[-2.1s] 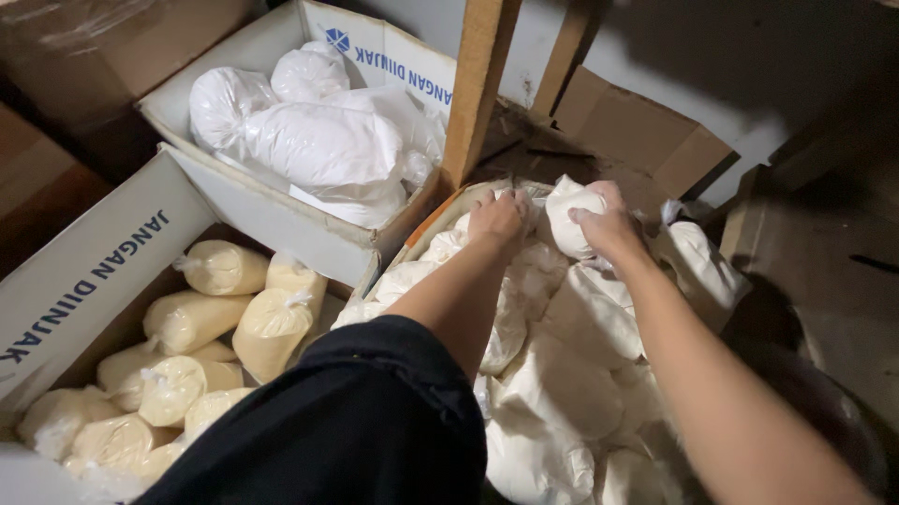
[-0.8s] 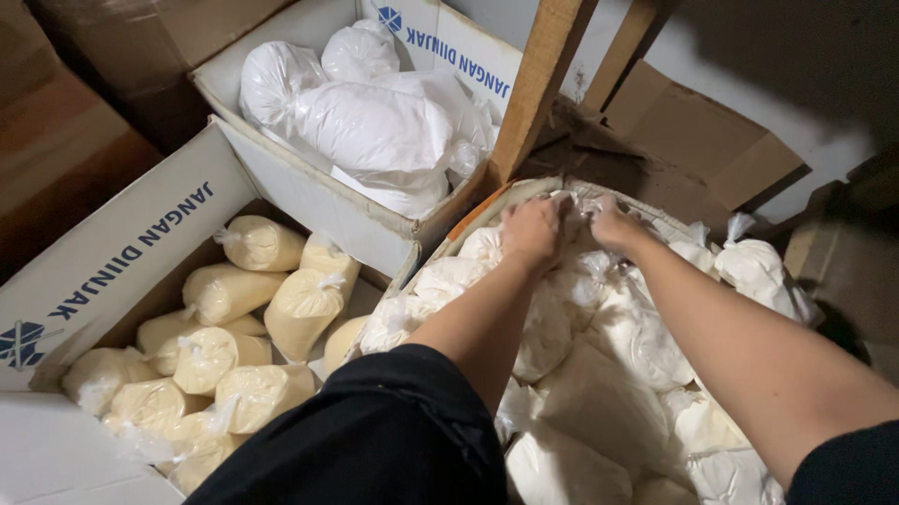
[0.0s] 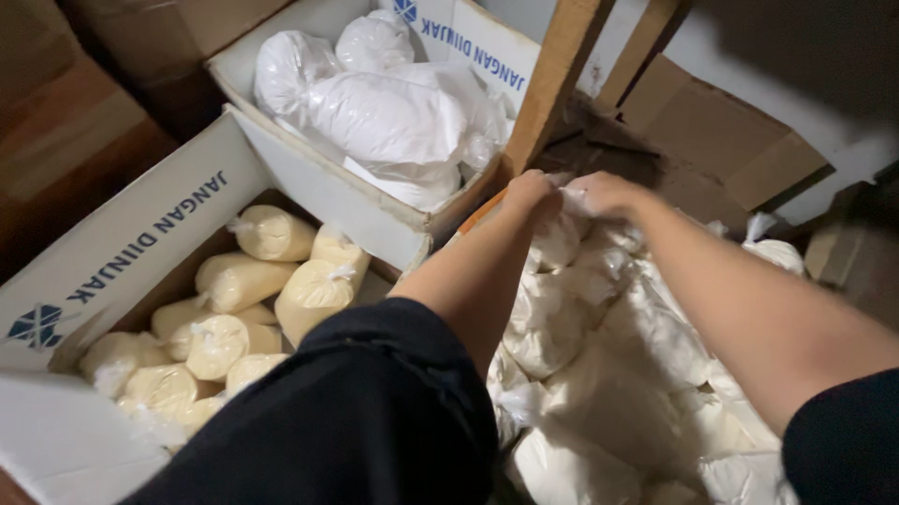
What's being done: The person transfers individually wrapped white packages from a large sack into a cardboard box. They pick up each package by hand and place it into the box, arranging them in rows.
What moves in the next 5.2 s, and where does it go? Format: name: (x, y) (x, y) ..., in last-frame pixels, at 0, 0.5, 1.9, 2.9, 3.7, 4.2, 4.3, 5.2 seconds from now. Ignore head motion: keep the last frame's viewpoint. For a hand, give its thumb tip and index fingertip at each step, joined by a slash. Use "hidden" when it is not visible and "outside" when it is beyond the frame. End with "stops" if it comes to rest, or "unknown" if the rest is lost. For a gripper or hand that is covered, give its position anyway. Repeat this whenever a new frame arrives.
knotted plastic bag of white powder: (573, 205) (576, 232) (564, 237) (556, 222) (531, 201) stops
knotted plastic bag of white powder: (773, 258) (773, 258) (773, 258) (773, 258) (773, 258) (778, 271) (775, 266) (724, 263)
left hand: (556, 191)/(552, 196) (550, 236)/(538, 240) (534, 237)/(518, 230) (543, 266)/(514, 231) (528, 272)/(522, 235) (582, 263)/(594, 239) (574, 263)/(586, 238) (552, 297)/(569, 227)
right hand: (582, 207)/(572, 205) (560, 201)/(569, 207) (561, 222)/(575, 203) (590, 185)/(592, 174) (676, 249)/(671, 230) (746, 292)/(806, 248) (742, 288)/(803, 244) (721, 269)/(748, 229)

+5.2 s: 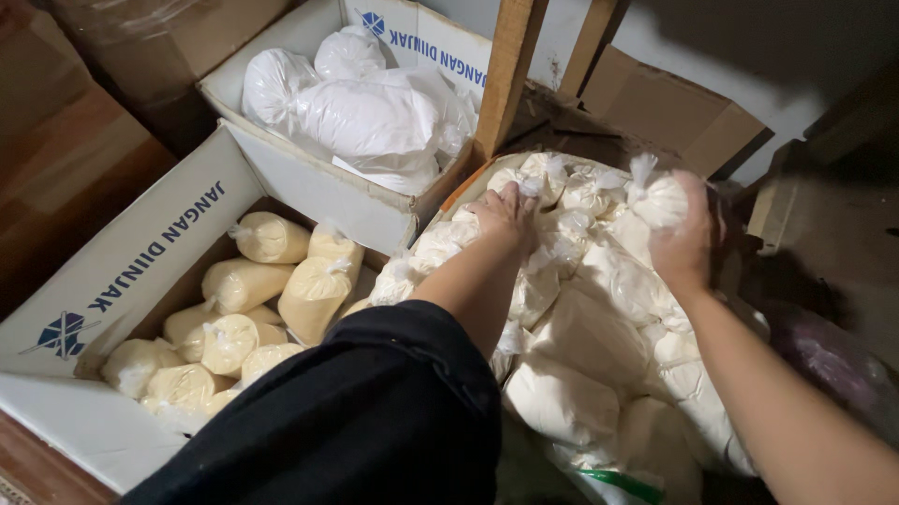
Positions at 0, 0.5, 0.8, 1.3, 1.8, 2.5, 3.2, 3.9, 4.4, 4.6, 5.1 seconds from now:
knotted plastic bag of white powder: (660, 206) (568, 176) (541, 178) (549, 171) (550, 168) (547, 178) stops
knotted plastic bag of white powder: hidden hidden hidden hidden hidden (732, 395) (732, 395) (732, 395) (736, 370) (728, 371) (649, 336)
left hand: (523, 260)/(531, 198) (527, 221)/(520, 193) (513, 200)/(507, 186) (518, 202)/(524, 170) (521, 215)/(525, 187) (508, 234)/(511, 217) (528, 258)/(512, 224) (534, 292)/(524, 258) (536, 298)/(527, 261) (536, 299)/(526, 261) (554, 313)/(535, 268)
right hand: (661, 215)/(676, 176) (563, 175)/(599, 142) (527, 193)/(558, 166) (531, 225)/(550, 189) (529, 228)/(552, 178) (535, 247)/(544, 209) (540, 293)/(542, 262) (669, 329)/(711, 284) (706, 404)/(786, 345) (706, 403)/(781, 338) (651, 292)/(637, 299)

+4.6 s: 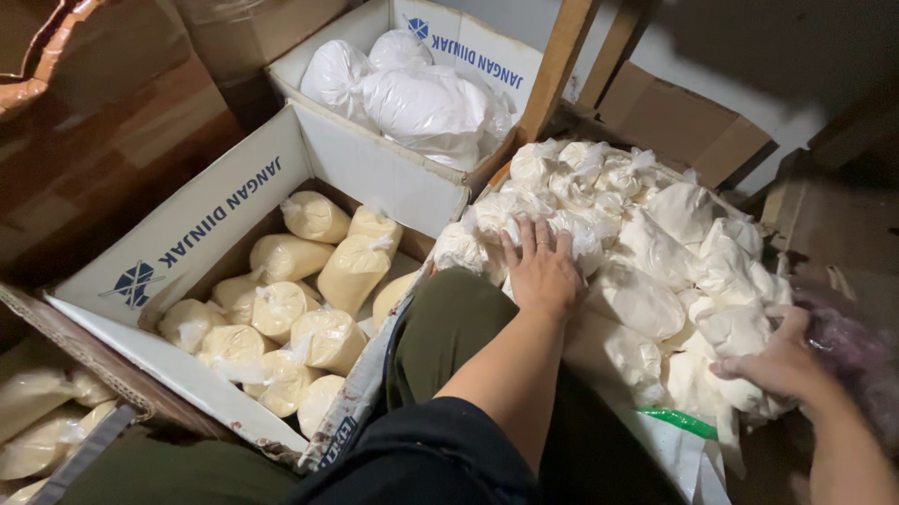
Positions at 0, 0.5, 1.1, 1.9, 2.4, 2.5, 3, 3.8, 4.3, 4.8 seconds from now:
knotted plastic bag of white powder: (737, 332) (674, 287) (610, 255) (620, 251) (565, 236) stops
knotted plastic bag of white powder: (695, 382) (695, 382) (695, 382) (648, 366) (688, 365) (701, 347) (635, 307) (637, 340) (629, 328) (635, 321)
left hand: (569, 263)/(560, 231) (588, 272)/(571, 234) (625, 277)/(608, 223) (620, 274)/(615, 230) (615, 307)/(635, 258) (617, 329)/(646, 296) (606, 308)/(619, 285) (631, 249)/(584, 243) (631, 308)/(613, 268) (655, 336)/(625, 272)
right hand: (716, 365)/(783, 310) (673, 255)/(659, 267) (655, 307)/(657, 326) (649, 347)/(645, 362) (695, 333)/(710, 336) (697, 322)/(706, 331) (638, 319)/(648, 301) (675, 295)/(675, 312) (641, 300)/(623, 318) (655, 306)/(637, 322)

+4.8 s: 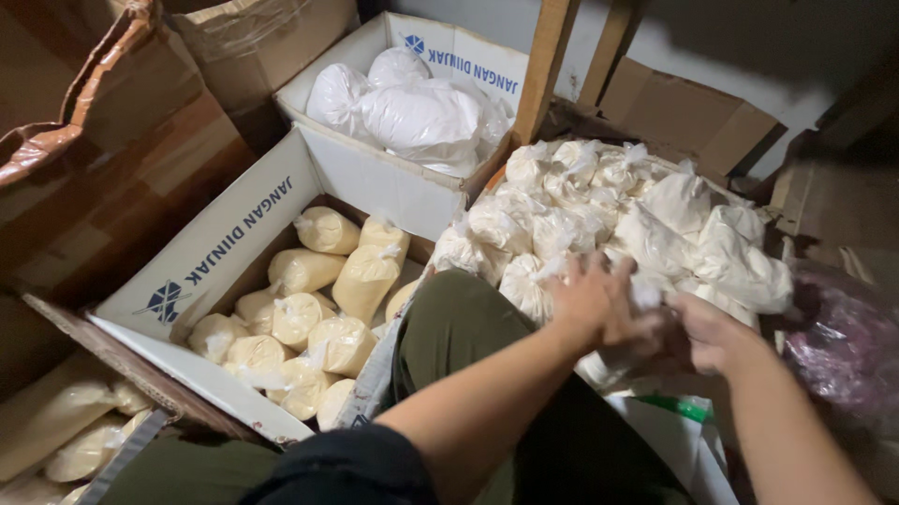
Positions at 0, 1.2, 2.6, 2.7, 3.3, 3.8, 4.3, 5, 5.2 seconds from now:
knotted plastic bag of white powder: (639, 316) (632, 321) (578, 289) (578, 289) hidden hidden hidden hidden hidden
knotted plastic bag of white powder: (742, 269) (742, 269) (732, 260) (735, 258) (703, 250) (686, 265) (680, 288) (669, 284) hidden
left hand: (657, 330)/(624, 268) (645, 332)/(649, 229) (673, 276)/(682, 252) (672, 275)/(679, 245) (649, 258)/(653, 213) (650, 298)/(655, 217) (646, 280)/(669, 238) (644, 283)/(658, 247) (644, 261)/(656, 241)
right hand: (660, 300)/(643, 317) (656, 243)/(638, 242) (755, 260)/(761, 265) (752, 254)/(766, 253) (696, 252)/(718, 228) (674, 263)/(690, 254) (661, 274)/(653, 269) (652, 272)/(645, 262) (649, 269)/(641, 261)

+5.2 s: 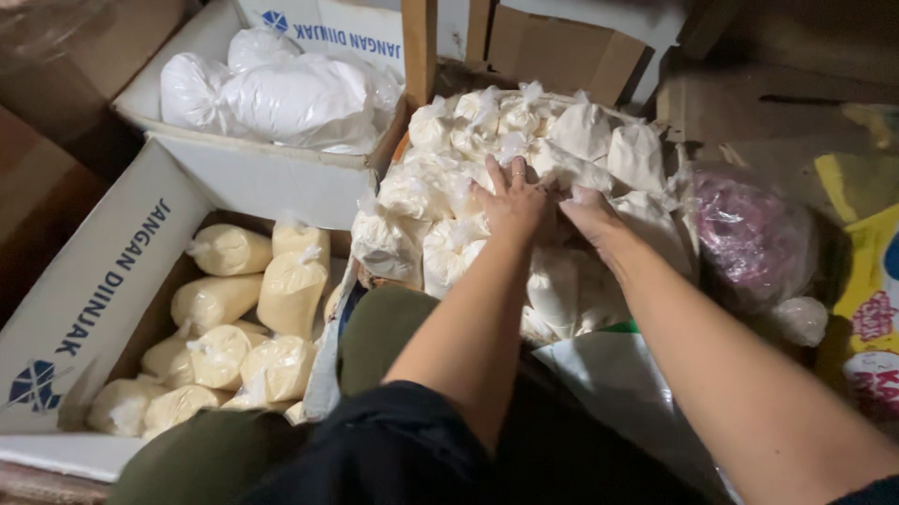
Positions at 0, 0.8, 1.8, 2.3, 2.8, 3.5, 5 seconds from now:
knotted plastic bag of white powder: (649, 224) (649, 224) (649, 224) (649, 224) (647, 235) (655, 260) (615, 216)
left hand: (547, 194)/(554, 172) (549, 223)/(550, 176) (541, 199)/(525, 180) (544, 186)/(541, 176) (550, 191)/(559, 171) (540, 160)/(535, 157) (626, 244)/(615, 226)
right hand: (555, 201)/(547, 195) (547, 200)/(544, 179) (575, 216)/(566, 230) (580, 210)/(568, 219) (643, 280)/(673, 251) (661, 271)/(684, 210) (612, 200)/(629, 178)

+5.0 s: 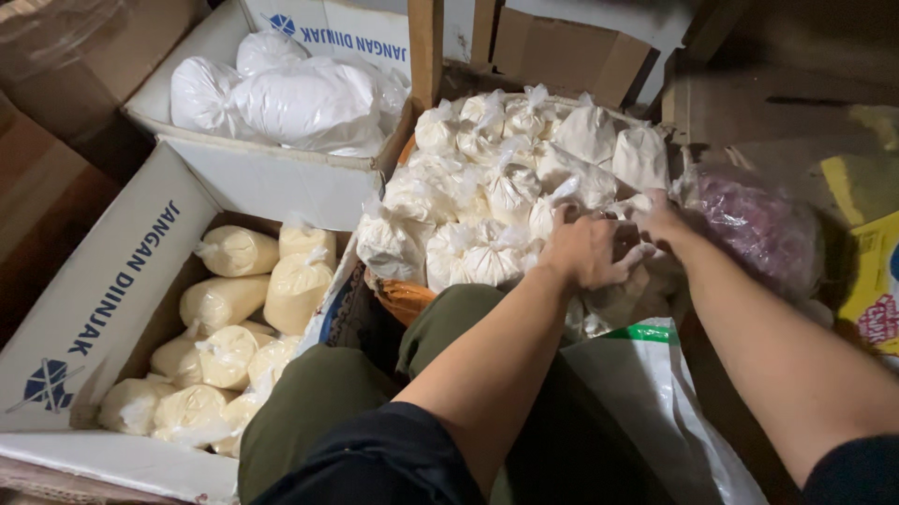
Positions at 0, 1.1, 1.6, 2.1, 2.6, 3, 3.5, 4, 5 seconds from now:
knotted plastic bag of white powder: (632, 224) (656, 218) (656, 218) (656, 218) (656, 218) hidden hidden hidden hidden
knotted plastic bag of white powder: hidden (694, 280) (672, 268) (673, 277) (669, 275) (656, 231) (614, 213) (614, 217) (639, 229)
left hand: (644, 253)/(633, 235) (661, 297)/(660, 230) (646, 300)/(645, 238) (651, 311)/(640, 271) (685, 302)/(646, 242) (625, 223)/(630, 198) (600, 220)/(594, 201) (596, 226)/(592, 212) (606, 224)/(609, 202)
right hand: (627, 209)/(646, 187) (687, 266)/(699, 258) (693, 247)/(700, 264) (675, 249)/(657, 254) (685, 271)/(661, 266) (667, 231)/(645, 224) (604, 202)/(620, 180) (603, 198)/(606, 197) (665, 233)/(657, 222)

